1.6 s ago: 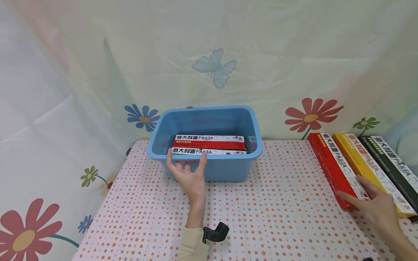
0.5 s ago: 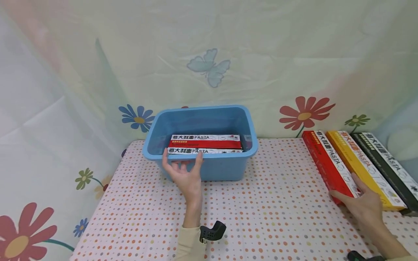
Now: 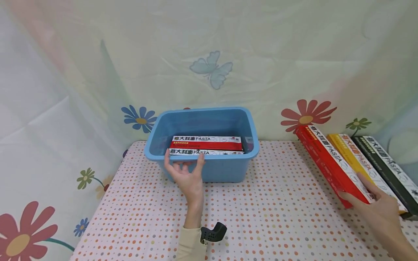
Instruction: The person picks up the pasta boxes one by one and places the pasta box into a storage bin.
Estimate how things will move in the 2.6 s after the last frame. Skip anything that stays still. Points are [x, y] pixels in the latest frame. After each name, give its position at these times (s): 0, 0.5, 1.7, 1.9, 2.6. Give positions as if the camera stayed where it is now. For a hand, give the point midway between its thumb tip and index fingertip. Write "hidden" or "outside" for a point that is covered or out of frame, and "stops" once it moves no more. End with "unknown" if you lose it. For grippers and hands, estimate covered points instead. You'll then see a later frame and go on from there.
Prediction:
red pasta box: [332, 165] [291, 139] [204, 145] [203, 145] hidden
right hand: [363, 181] [325, 155] [230, 142] [227, 143] unknown

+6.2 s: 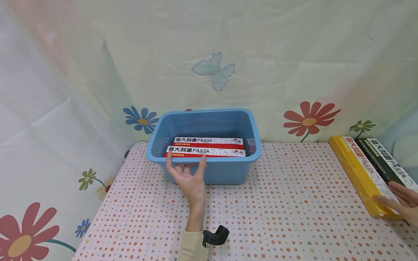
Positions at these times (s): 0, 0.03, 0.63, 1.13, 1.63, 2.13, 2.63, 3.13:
yellow pasta box: [365, 175] [365, 175] [365, 175] [362, 174] [361, 174] [341, 159] [270, 126] [212, 122]
right hand: [399, 186] [398, 187] [394, 191] [387, 194] [390, 195] [373, 175] [303, 137] [245, 121]

